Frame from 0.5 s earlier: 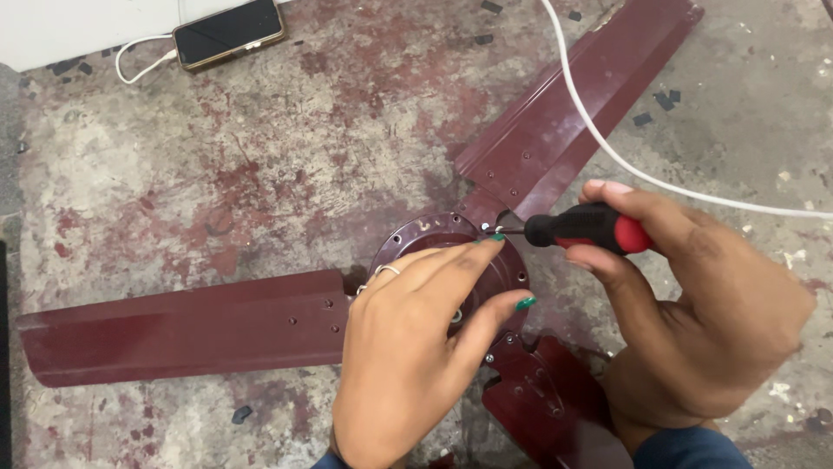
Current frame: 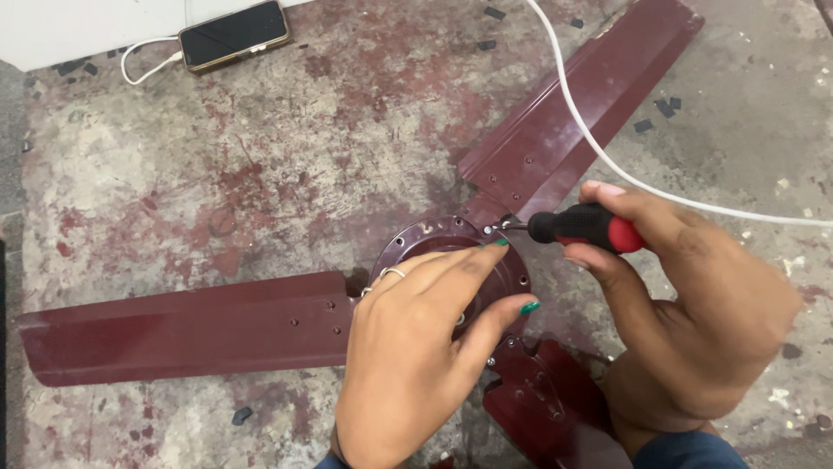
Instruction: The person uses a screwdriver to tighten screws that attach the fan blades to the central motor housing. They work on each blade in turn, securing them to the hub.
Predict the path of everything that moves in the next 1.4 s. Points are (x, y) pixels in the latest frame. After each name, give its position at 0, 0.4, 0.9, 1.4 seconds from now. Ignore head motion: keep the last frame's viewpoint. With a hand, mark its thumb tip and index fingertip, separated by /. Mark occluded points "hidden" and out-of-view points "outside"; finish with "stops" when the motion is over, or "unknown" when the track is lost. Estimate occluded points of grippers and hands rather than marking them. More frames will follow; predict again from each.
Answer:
black and red screwdriver: (578, 227) (581, 230) (582, 224) (531, 272)
right hand: (567, 239)/(614, 188) (569, 238)/(622, 195) (585, 227)/(627, 171) (553, 303)/(509, 263)

